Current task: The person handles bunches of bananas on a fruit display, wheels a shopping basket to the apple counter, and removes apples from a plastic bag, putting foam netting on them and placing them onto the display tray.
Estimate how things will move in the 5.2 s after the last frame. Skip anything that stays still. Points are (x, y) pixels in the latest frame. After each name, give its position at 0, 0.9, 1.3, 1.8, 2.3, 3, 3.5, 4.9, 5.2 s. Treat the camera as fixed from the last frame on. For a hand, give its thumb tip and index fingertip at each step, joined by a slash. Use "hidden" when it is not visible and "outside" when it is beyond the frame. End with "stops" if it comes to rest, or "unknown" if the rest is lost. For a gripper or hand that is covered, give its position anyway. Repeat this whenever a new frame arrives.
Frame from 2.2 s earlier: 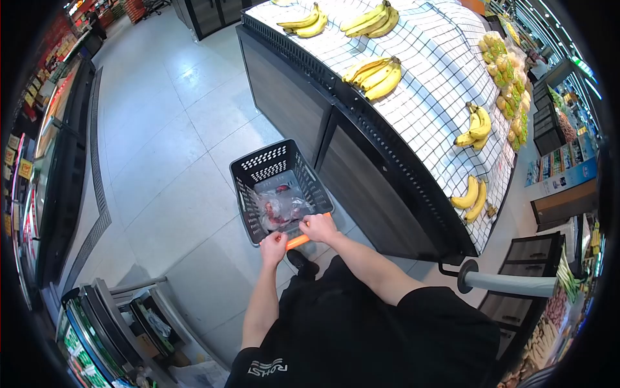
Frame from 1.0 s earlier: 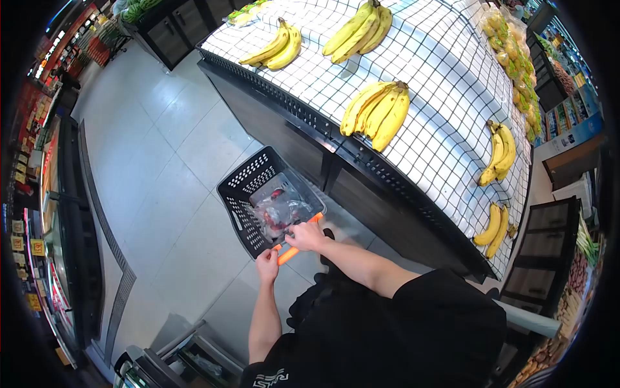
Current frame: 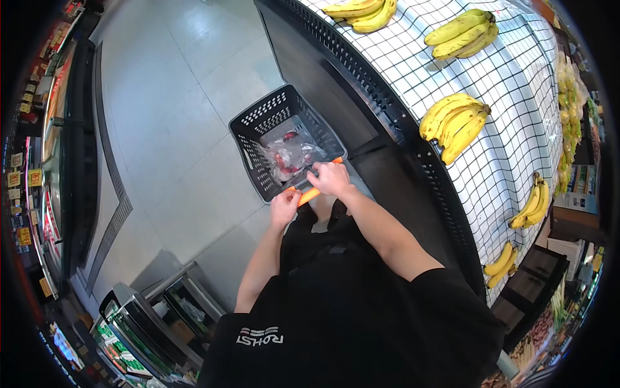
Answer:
black shopping basket with orange handle: (287, 144) (279, 131) (276, 124) (271, 119) (270, 118) (282, 107) (283, 107) (275, 98) (275, 98)
left hand: (298, 191)/(295, 199) (292, 169)/(282, 178) (286, 149)/(282, 159) (283, 133)/(276, 146) (288, 137)/(283, 138) (321, 108)/(319, 104) (321, 108)/(318, 101) (444, 110)/(447, 101) (451, 109)/(453, 97)
right hand: (309, 174)/(317, 170) (299, 141)/(307, 144) (293, 125)/(301, 126) (290, 115)/(295, 116) (304, 108)/(308, 105) (346, 126)/(351, 127) (409, 119)/(411, 115) (460, 131)/(475, 133) (467, 128)/(483, 131)

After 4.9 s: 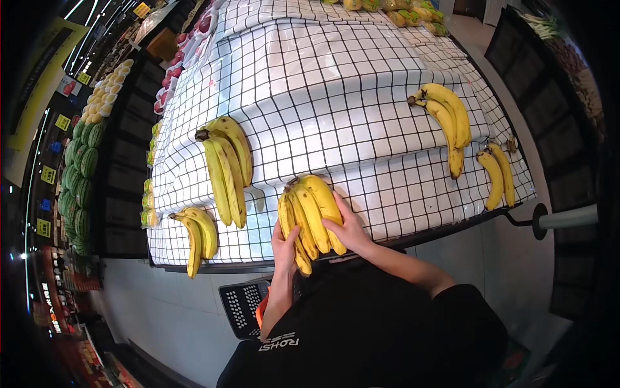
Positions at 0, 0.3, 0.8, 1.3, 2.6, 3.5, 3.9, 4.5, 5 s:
large ripe yellow banana bunch: (310, 219) (307, 216) (286, 139) (289, 136) stops
long greenish-yellow banana bunch: (227, 167) (227, 167) (227, 167) (227, 167) (227, 169) (214, 200) (209, 216) (301, 221) (369, 218)
left hand: (296, 227)/(289, 213) (296, 228)/(285, 210) (270, 146)/(261, 131) (273, 142)/(263, 128) (210, 165)/(207, 157) (194, 200)/(209, 190) (189, 217)/(205, 201) (274, 220)/(268, 198) (357, 209)/(346, 196)
right hand: (324, 221)/(335, 192) (320, 221)/(332, 189) (300, 140)/(317, 111) (301, 140)/(318, 112) (221, 170)/(239, 145) (204, 188)/(215, 163) (198, 222)/(210, 178) (305, 217)/(323, 177) (379, 203)/(387, 185)

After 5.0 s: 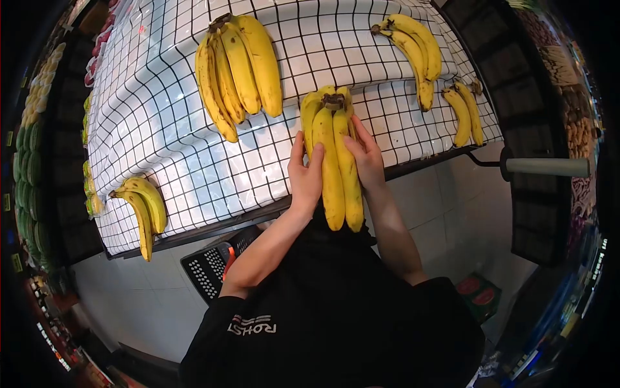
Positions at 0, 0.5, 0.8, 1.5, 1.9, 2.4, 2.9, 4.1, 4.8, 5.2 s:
large ripe yellow banana bunch: (237, 73) (237, 73) (237, 73) (237, 73) (237, 73) (237, 73) (237, 73) (214, 87) (194, 97) (194, 99)
long greenish-yellow banana bunch: (332, 155) (336, 156) (341, 162) (332, 154) (336, 151) (335, 147) (334, 147) (338, 142) stops
left hand: (320, 145)/(304, 133) (321, 149)/(302, 135) (325, 151)/(311, 139) (318, 144)/(307, 132) (324, 144)/(304, 129) (325, 141)/(298, 124) (300, 162)/(293, 148) (190, 99)/(193, 86) (172, 111)/(169, 103) (167, 129)/(166, 119)
right hand: (346, 137)/(352, 117) (348, 139)/(353, 118) (352, 140)/(355, 122) (340, 135)/(348, 118) (342, 131)/(349, 114) (342, 126)/(349, 107) (346, 130)/(354, 113) (230, 92)/(245, 65) (210, 101)/(231, 69) (214, 97)/(231, 75)

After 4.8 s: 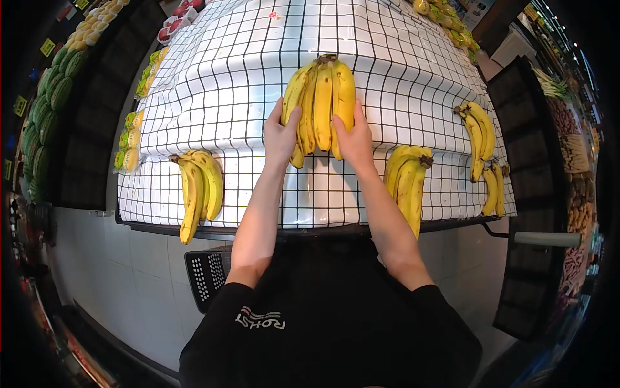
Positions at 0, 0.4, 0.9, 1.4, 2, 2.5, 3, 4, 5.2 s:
black shopping basket with orange handle: (210, 277) (210, 277) (210, 277) (210, 277) (210, 277) (210, 277) (210, 277) (210, 277) (214, 302)
small spotted yellow banana bunch: (200, 190) (200, 190) (200, 190) (197, 189) (206, 195) (220, 195) (227, 192) (221, 190) (217, 192)
left hand: (298, 108)/(284, 99) (289, 122)/(278, 112) (233, 211)/(226, 188) (184, 186)/(180, 176) (188, 194)/(189, 185) (202, 194)/(201, 181) (209, 190)/(209, 178) (211, 188)/(205, 175) (244, 322)/(251, 322)
right hand: (336, 118)/(360, 99) (342, 117)/(354, 103) (339, 181)/(339, 170) (213, 198)/(226, 176) (200, 191)/(216, 172) (217, 194)/(243, 174) (222, 192)/(247, 168) (220, 196)/(244, 172) (234, 311)/(229, 304)

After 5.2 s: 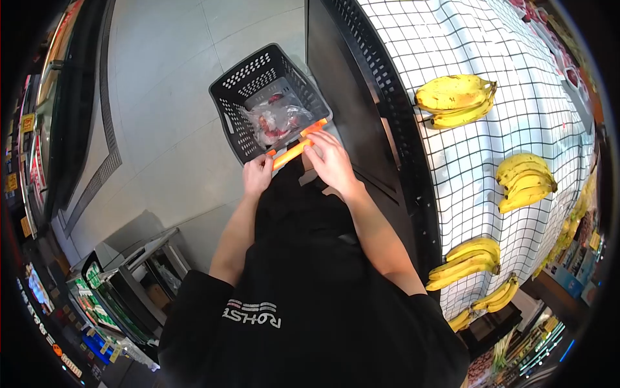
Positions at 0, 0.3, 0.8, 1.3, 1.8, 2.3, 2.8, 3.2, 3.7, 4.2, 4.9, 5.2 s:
black shopping basket with orange handle: (270, 107) (241, 96) (196, 63) (193, 26) outside outside outside outside outside outside outside outside
left hand: (268, 155)/(267, 162) (264, 152)/(264, 160) (245, 122)/(247, 127) (220, 84)/(220, 90) (202, 45)/(202, 51) (207, 9)/(205, 13) outside outside outside outside outside outside
right hand: (308, 147)/(310, 135) (286, 130)/(291, 126) (271, 93)/(275, 94) (248, 62)/(254, 70) (229, 46)/(235, 54) (223, 9)/(228, 17) outside outside outside outside outside outside

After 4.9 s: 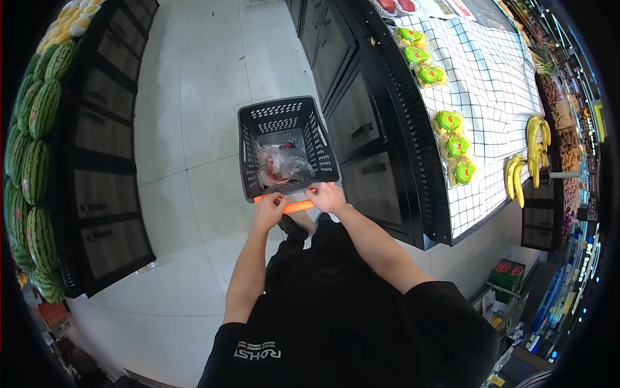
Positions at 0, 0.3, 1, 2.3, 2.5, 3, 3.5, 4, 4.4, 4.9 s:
black shopping basket with orange handle: (287, 149) (282, 137) (285, 80) (276, 37) (276, 37) (283, 29) (284, 22) (282, 25) (278, 27) (278, 30)
left hand: (287, 197)/(282, 198) (281, 183)/(276, 185) (272, 118)/(268, 123) (277, 61)/(274, 67) (278, 60)/(276, 67) (286, 53)/(282, 63) (285, 46)/(278, 55) (286, 46)/(279, 58) (279, 50)/(272, 62) (267, 56)/(260, 65)
right hand: (307, 191)/(310, 190) (301, 178)/(305, 178) (292, 119)/(296, 122) (304, 57)/(315, 59) (303, 58)/(312, 59) (309, 45)/(313, 48) (306, 34)/(309, 37) (308, 40)/(311, 42) (304, 46)/(307, 50) (295, 53)/(299, 58)

